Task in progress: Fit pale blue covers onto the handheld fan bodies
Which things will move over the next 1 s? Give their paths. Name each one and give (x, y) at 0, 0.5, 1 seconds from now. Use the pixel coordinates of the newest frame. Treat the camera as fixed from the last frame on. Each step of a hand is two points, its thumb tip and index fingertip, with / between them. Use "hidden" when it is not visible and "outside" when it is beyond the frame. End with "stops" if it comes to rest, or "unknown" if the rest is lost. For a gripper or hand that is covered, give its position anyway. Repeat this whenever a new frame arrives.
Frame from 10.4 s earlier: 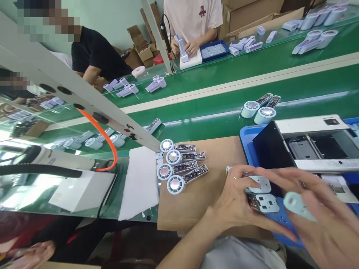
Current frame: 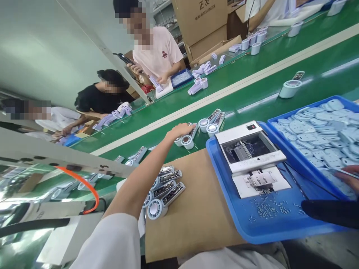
pair of pale blue fan bodies: (187, 137) (185, 133) (210, 206)
left hand: (194, 131)/(189, 129) (194, 129)/(187, 120) (223, 221)/(209, 191)

